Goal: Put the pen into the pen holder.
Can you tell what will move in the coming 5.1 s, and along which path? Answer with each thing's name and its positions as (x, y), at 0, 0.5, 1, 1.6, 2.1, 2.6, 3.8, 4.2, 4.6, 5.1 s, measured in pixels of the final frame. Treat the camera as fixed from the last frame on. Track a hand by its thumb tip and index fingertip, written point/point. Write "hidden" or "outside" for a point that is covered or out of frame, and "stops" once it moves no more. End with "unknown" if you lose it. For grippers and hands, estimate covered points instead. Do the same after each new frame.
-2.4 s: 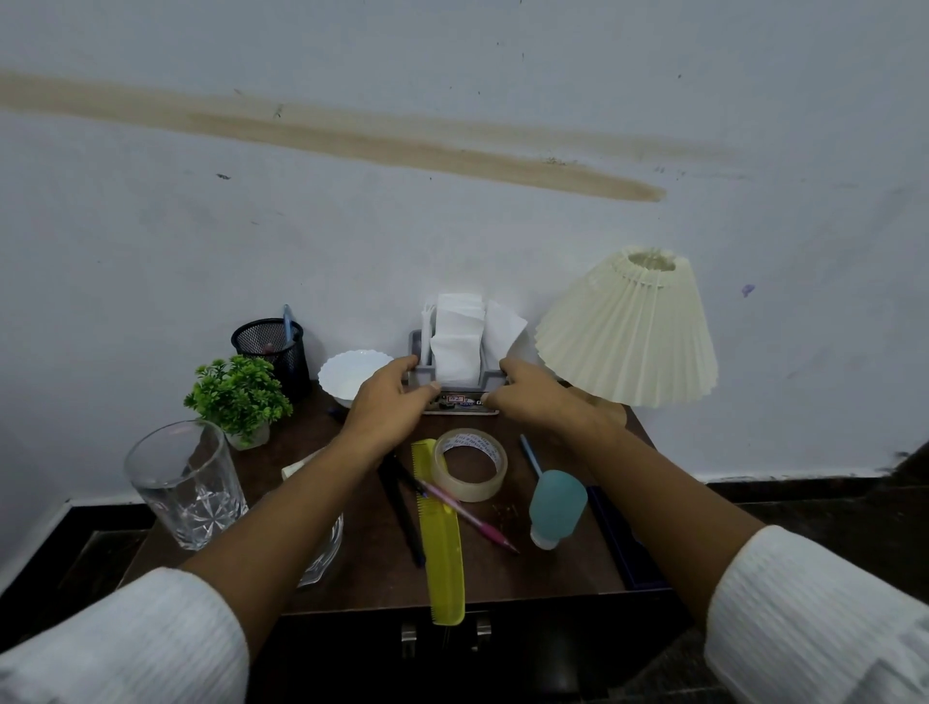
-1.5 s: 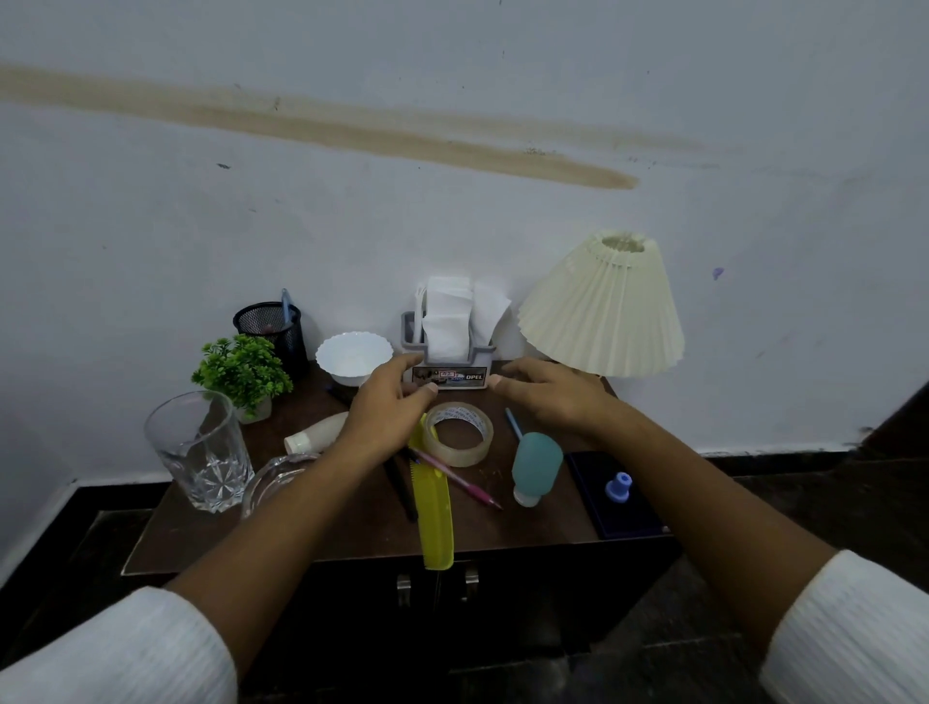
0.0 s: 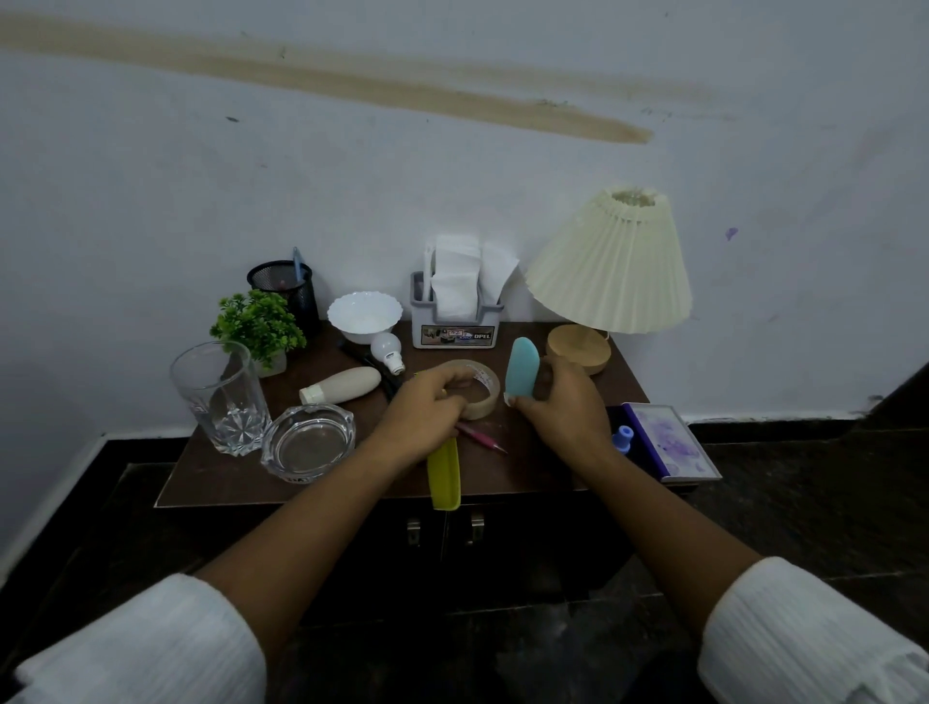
off-white squeeze bottle: (341, 386) (362, 380) (371, 356) (438, 311) (425, 334) (416, 336) stops
pink pen: (478, 435) (478, 435) (478, 435) (478, 435) (478, 435) (427, 407) (376, 348) (348, 342) (344, 332) (314, 244)
black pen: (405, 427) (405, 427) (405, 427) (405, 427) (405, 427) (405, 427) (405, 427) (386, 393) (401, 356) (384, 278)
left hand: (461, 404)/(481, 372) (361, 368)/(356, 350) (374, 359)/(369, 354) (415, 315)/(418, 284) (387, 337)/(387, 321) (381, 355)/(383, 338) (374, 360)/(384, 345) (355, 342)/(346, 332) (344, 333)/(341, 317) (309, 238)/(303, 218)
right hand: (508, 397)/(538, 364) (414, 385)/(414, 375) (434, 401)/(432, 390) (434, 324)/(440, 306) (431, 338)/(436, 310) (433, 389)/(430, 378) (389, 330)/(394, 332) (394, 412)/(400, 401) (404, 360)/(400, 350) (388, 285)/(378, 270)

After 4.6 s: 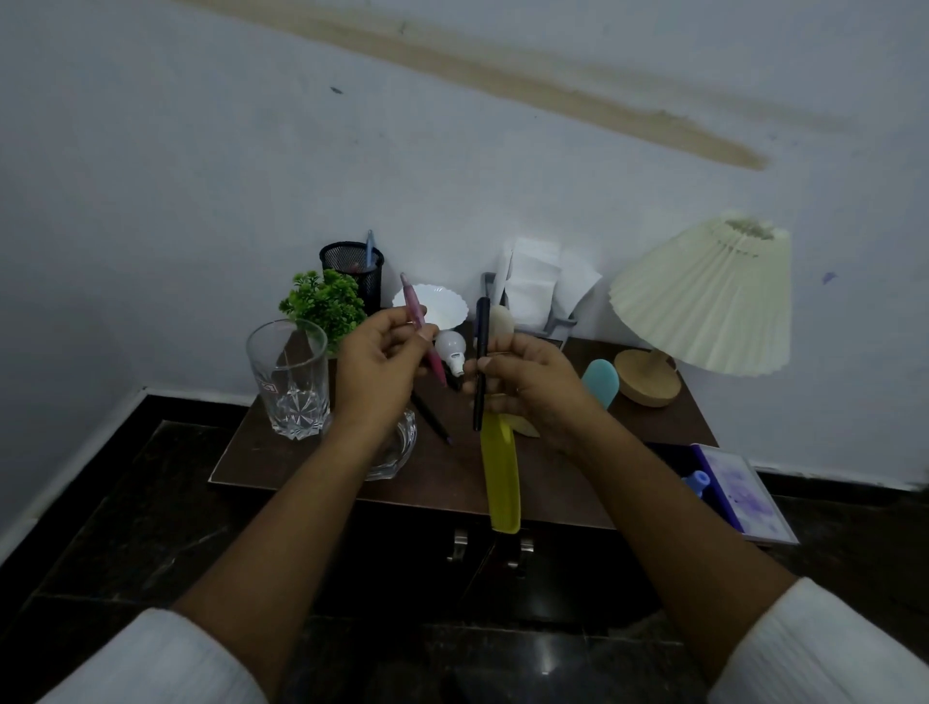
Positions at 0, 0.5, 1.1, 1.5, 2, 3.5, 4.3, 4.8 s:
pink pen: (422, 328) (412, 232) (324, 182) (330, 215) hidden hidden hidden hidden
black pen: (480, 363) (476, 278) (407, 218) (372, 248) (374, 257) stops
black pen with blue tip: hidden (432, 365) (432, 365) (432, 365) (432, 365) (420, 272) (382, 261) (375, 240)
thin black pencil: (431, 418) (431, 418) (431, 418) (431, 418) (431, 418) (431, 418) (380, 383) (433, 327)
left hand: (426, 331)/(424, 312) (413, 227)/(406, 205) (329, 185)/(327, 175) (333, 219)/(330, 211) (329, 237)/(317, 225) (384, 225)/(387, 224) (372, 227)/(376, 219) (356, 217)/(362, 209)
right hand: (482, 367)/(477, 356) (480, 286)/(470, 269) (418, 237)/(413, 225) (383, 232)/(393, 228) (422, 290)/(425, 292) (448, 309)/(446, 302) (378, 387)/(409, 387) (432, 296)/(432, 299)

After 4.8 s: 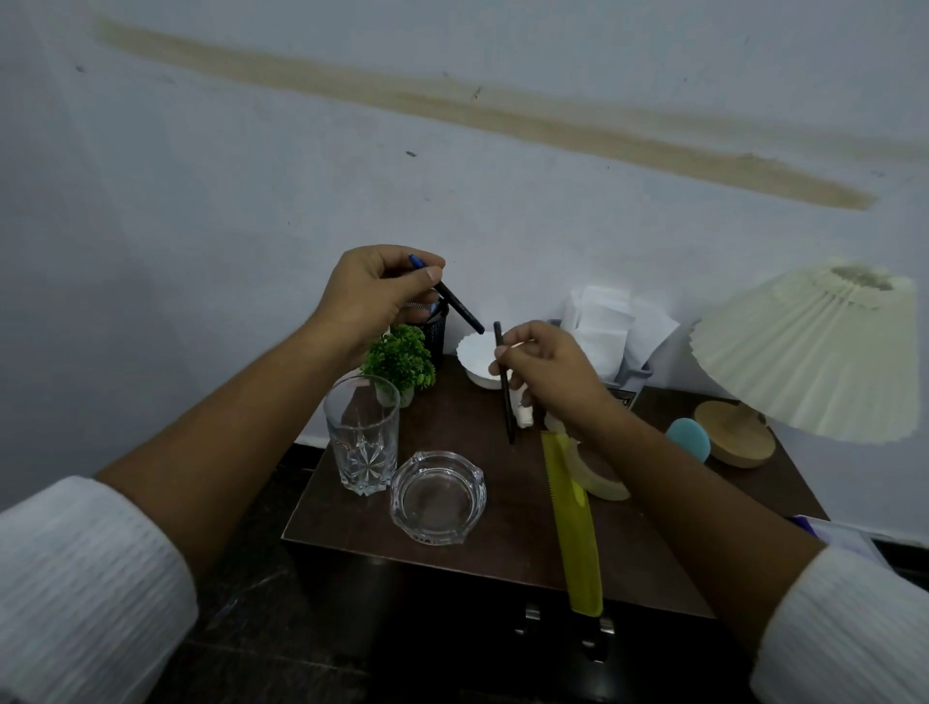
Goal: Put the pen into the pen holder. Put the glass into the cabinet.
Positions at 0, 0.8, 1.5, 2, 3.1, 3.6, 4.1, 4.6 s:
black pen with blue tip: (447, 295) (412, 244) (403, 289) (405, 302) stops
thin black pencil: (504, 382) (514, 315) (484, 298) (441, 282) hidden (399, 301) stops
small potted green plant: (399, 363) (399, 363) (399, 363) (399, 363) (399, 363) (399, 363) (394, 358) (441, 271)
left hand: (432, 275)/(436, 267) (419, 282)/(413, 272) (419, 297)/(414, 289) (398, 266)/(391, 277) (464, 284)/(466, 287) (355, 288)/(355, 312) (363, 301)/(369, 355) (401, 189)/(414, 261)
right hand: (502, 350)/(502, 352) (507, 281)/(486, 287) (499, 283)/(496, 275) (461, 260)/(457, 246) (529, 376)/(524, 369) (456, 352)/(454, 362) (432, 324)/(411, 360) (495, 219)/(466, 262)

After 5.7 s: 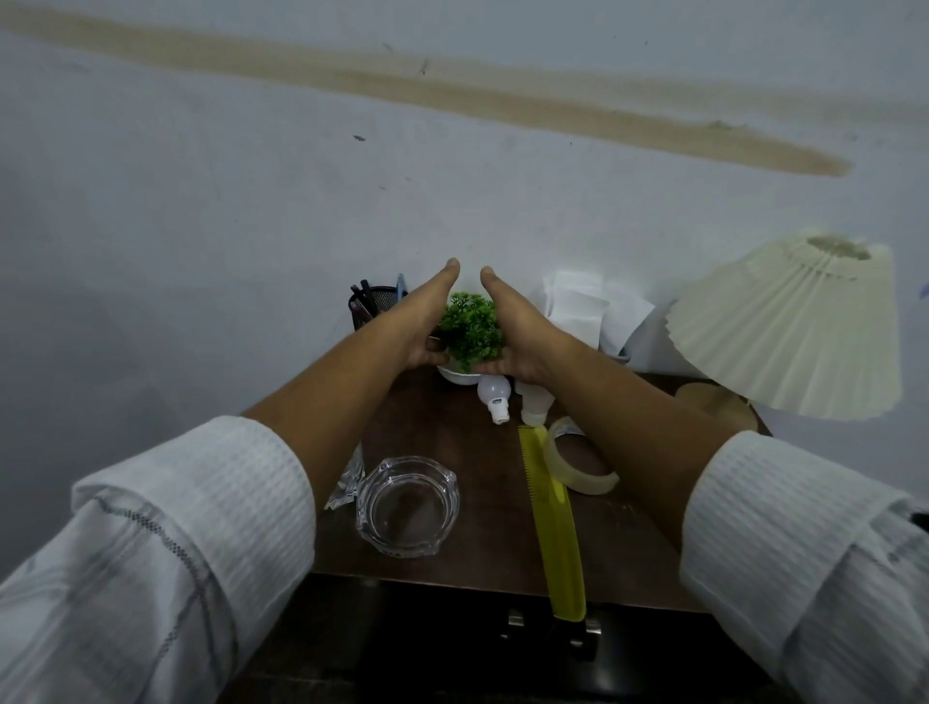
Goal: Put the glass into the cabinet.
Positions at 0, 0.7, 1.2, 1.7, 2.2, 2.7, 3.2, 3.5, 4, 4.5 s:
clear drinking glass: (347, 476) (347, 476) (347, 476) (310, 449) (398, 462) (411, 469) (378, 450) (363, 436) stops
clear glass ashtray: (408, 505) (408, 505) (408, 505) (408, 505) (408, 505) (408, 505) (379, 484) (369, 470) stops
yellow comb: (553, 521) (553, 521) (553, 521) (553, 521) (553, 521) (553, 521) (553, 521) (553, 521) (553, 521) (585, 599)
left hand: (463, 260)/(450, 303) (435, 271)/(429, 306) (237, 326)/(259, 355) (233, 361)/(292, 392) (325, 377)/(403, 407) (318, 430)/(347, 444) (314, 435)/(358, 465) (297, 426)/(343, 437) (423, 503)/(433, 510) (510, 537)/(516, 517)
right hand: (481, 267)/(467, 305) (460, 324)/(467, 346) (366, 450)/(364, 421) (314, 450)/(328, 413) (396, 470)/(413, 423) (439, 506)/(458, 452) (404, 516)/(415, 473) (371, 516)/(391, 462) (474, 514)/(470, 475) (533, 611)/(553, 544)

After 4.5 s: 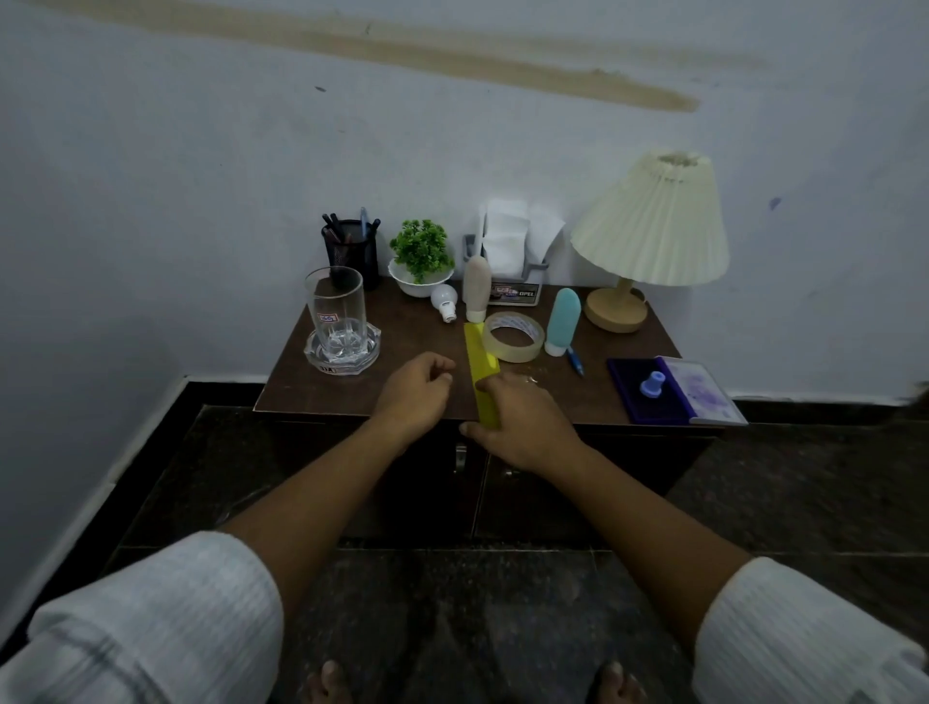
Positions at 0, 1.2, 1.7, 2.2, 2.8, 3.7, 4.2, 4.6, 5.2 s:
yellow comb: (482, 375) (441, 366) (453, 339) (429, 370) stops
roll of clear tape: (512, 335) (501, 359) stops
small blue stamp: (653, 385) (653, 385) (653, 385) (653, 385) (653, 380) (587, 378) (592, 378) (637, 377) (608, 390)
ink pad with hinged lid: (675, 390) (675, 390) (675, 390) (675, 390) (668, 391) (645, 388) (642, 386) (660, 390) (648, 395)
left hand: (447, 375)/(454, 368) (431, 404)/(416, 387) (478, 373)/(463, 358) (633, 397)/(623, 386) (666, 385)/(652, 368) (601, 382)/(589, 372) (606, 384)/(594, 373) (649, 385)/(638, 372) (621, 393)/(610, 387)
right hand: (465, 423)/(482, 388) (507, 375)/(514, 368) (530, 367)/(528, 347) (732, 342)/(723, 349) (726, 393)/(741, 395) (654, 375)/(646, 383) (644, 389)/(636, 390) (685, 380)/(670, 372) (668, 379)/(655, 374)

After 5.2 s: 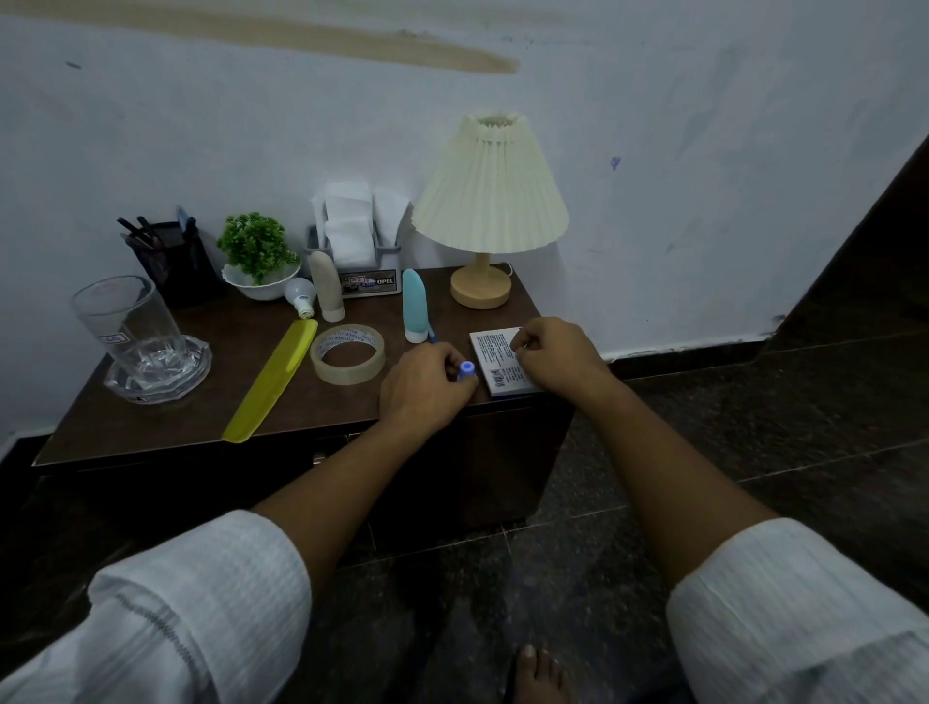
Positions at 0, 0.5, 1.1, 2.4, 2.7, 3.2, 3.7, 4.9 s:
blue pen: (435, 341) (435, 341) (441, 311) (148, 177) (142, 201) (148, 241) hidden (193, 246)
left hand: (476, 371)/(465, 367) (418, 361)/(406, 339) (365, 352)/(366, 338) (21, 259)/(42, 259) (21, 281)/(60, 287) (37, 274)/(50, 274) (43, 284)/(59, 285) (14, 269)/(72, 278)
right hand: (522, 349)/(512, 345) (450, 326)/(456, 328) (451, 327)/(455, 323) (170, 156)/(160, 147) (156, 179)/(147, 172) (175, 211)/(170, 202) (207, 275)/(190, 277) (193, 297)/(189, 283)

